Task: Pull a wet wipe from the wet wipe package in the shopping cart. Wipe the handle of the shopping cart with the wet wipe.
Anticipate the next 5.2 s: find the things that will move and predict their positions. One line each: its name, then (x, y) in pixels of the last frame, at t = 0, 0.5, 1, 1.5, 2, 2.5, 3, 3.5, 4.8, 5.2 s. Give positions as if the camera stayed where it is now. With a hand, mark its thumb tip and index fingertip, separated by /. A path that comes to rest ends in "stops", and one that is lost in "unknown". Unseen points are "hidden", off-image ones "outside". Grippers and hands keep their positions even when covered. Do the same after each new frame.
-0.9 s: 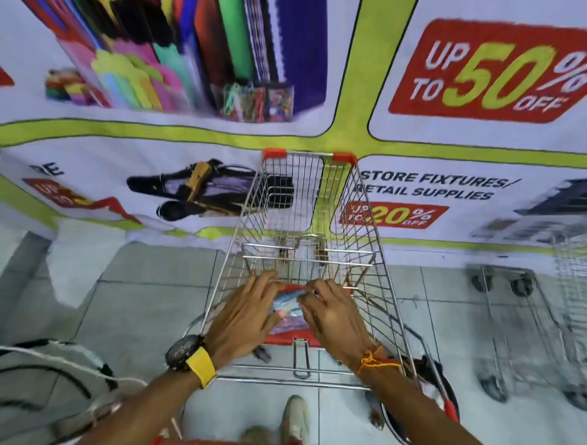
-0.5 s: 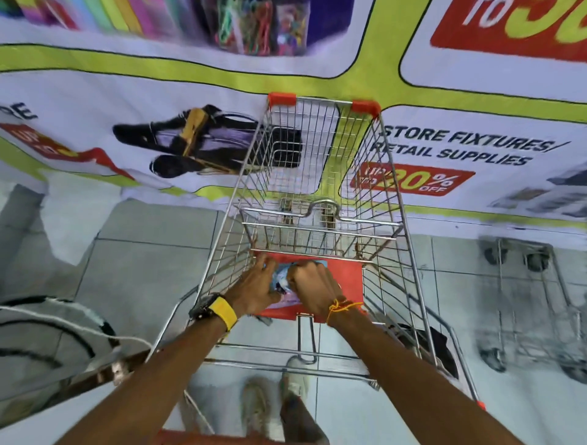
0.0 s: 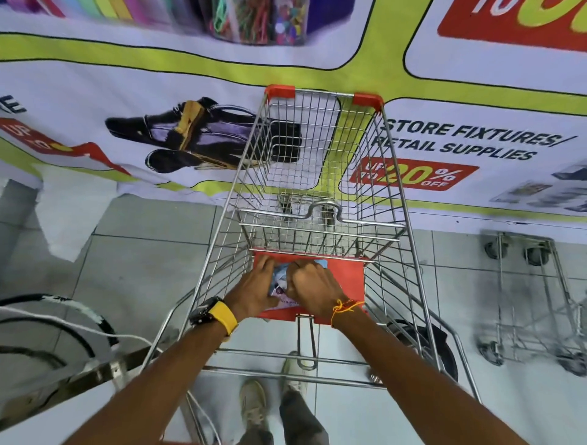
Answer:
white wet wipe: hidden (292, 270) (304, 275) (273, 323) outside outside outside outside (240, 440) outside
left hand: (275, 306)/(279, 269) (277, 304)/(280, 263) (292, 301)/(290, 266) (257, 298)/(258, 301) outside outside (144, 399)/(171, 368) (132, 385)/(159, 355) (153, 389)/(172, 345) (145, 388)/(167, 343)
right hand: (293, 285)/(294, 277) (307, 279)/(306, 277) (326, 275)/(324, 258) (308, 330)/(306, 331) outside outside outside outside/(160, 439) outside/(188, 426) outside/(255, 429)

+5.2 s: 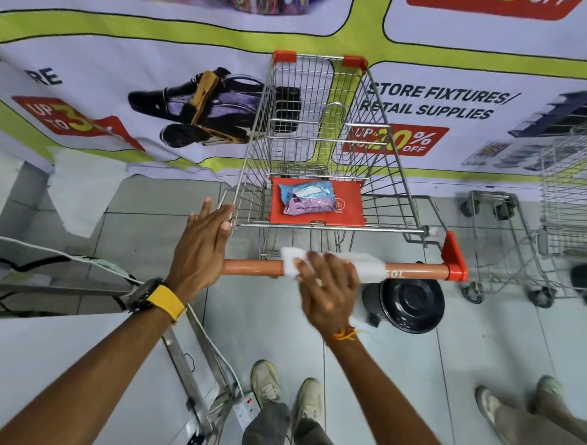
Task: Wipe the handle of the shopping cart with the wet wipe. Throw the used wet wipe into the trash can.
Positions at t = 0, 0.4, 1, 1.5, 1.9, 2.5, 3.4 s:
white wet wipe: (333, 265) (437, 263) (279, 261) (438, 262) (501, 296) (548, 318) (574, 317)
left hand: (225, 222)/(232, 206) (227, 217)/(230, 200) (212, 212)/(224, 199) (225, 218)/(222, 196) (336, 237)/(326, 206) (495, 278)/(489, 244) (495, 256)/(494, 237)
right hand: (304, 270)/(302, 253) (409, 262)/(407, 251) (254, 265)/(251, 250) (424, 263)/(414, 249) (532, 285)/(517, 280) (574, 325)/(565, 314) outside

